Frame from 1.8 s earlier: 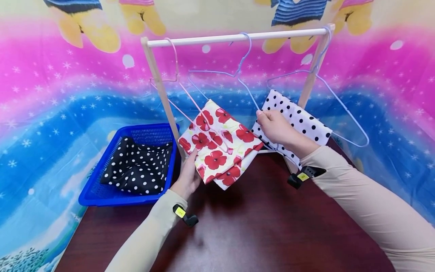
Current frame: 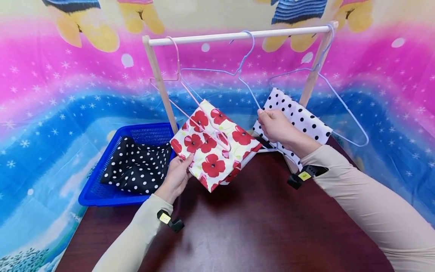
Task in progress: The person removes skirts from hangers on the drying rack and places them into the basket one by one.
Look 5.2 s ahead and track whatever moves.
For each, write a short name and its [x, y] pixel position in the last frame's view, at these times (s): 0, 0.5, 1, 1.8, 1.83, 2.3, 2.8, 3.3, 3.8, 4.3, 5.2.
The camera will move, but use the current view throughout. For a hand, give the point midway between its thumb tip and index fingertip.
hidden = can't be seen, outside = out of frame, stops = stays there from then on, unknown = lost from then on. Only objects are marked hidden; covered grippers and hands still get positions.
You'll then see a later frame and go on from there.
left hand: [195, 153] [194, 154] [193, 153] [191, 155] [191, 155] [189, 157] [187, 156] [185, 156] [184, 157] [182, 156] [181, 160]

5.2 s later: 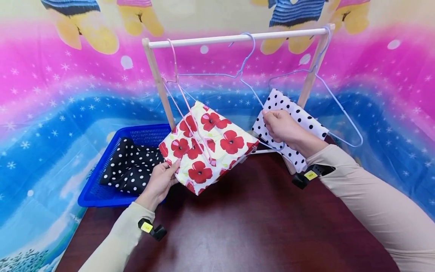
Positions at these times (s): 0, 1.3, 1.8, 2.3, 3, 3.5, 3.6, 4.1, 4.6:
light blue wire hanger: [230, 98] [232, 98] [233, 98] [234, 98] [235, 97] stops
left hand: [181, 161] [176, 163] [175, 164] [174, 166] [172, 167] [171, 166] [170, 166] [168, 169] [169, 170]

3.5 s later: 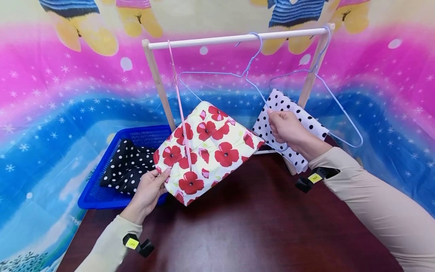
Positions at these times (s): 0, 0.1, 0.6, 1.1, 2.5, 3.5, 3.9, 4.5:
white skirt with red flowers: [205, 152] [205, 152] [204, 153] [205, 153] [209, 153] [211, 155] [197, 193] [196, 195]
light blue wire hanger: [237, 98] [237, 98] [236, 98] [238, 97] [242, 96] [247, 94] [252, 97] [250, 97]
left hand: [171, 168] [170, 168] [168, 170] [169, 172] [166, 172] [163, 172] [170, 176] [172, 177]

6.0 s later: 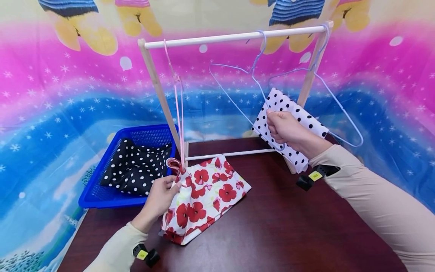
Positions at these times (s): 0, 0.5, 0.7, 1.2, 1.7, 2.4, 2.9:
white skirt with red flowers: [201, 196] [201, 193] [201, 190] [195, 184] [184, 177] [168, 167] [159, 162]
light blue wire hanger: [247, 97] [245, 97] [244, 98] [242, 98] [239, 98] [237, 99] [231, 100]
left hand: [182, 181] [176, 170] [175, 166] [172, 154] [164, 142] [150, 131] [140, 126]
right hand: [273, 118] [272, 117] [272, 117] [268, 118] [265, 117] [264, 117] [259, 118]

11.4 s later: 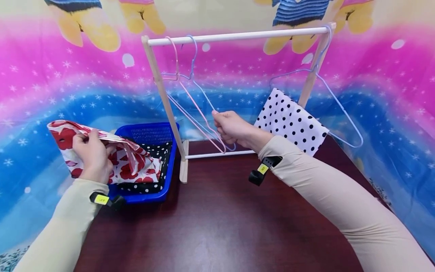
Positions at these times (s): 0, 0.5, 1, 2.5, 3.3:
white skirt with red flowers: [112, 155] [109, 153] hidden [133, 162] [134, 164]

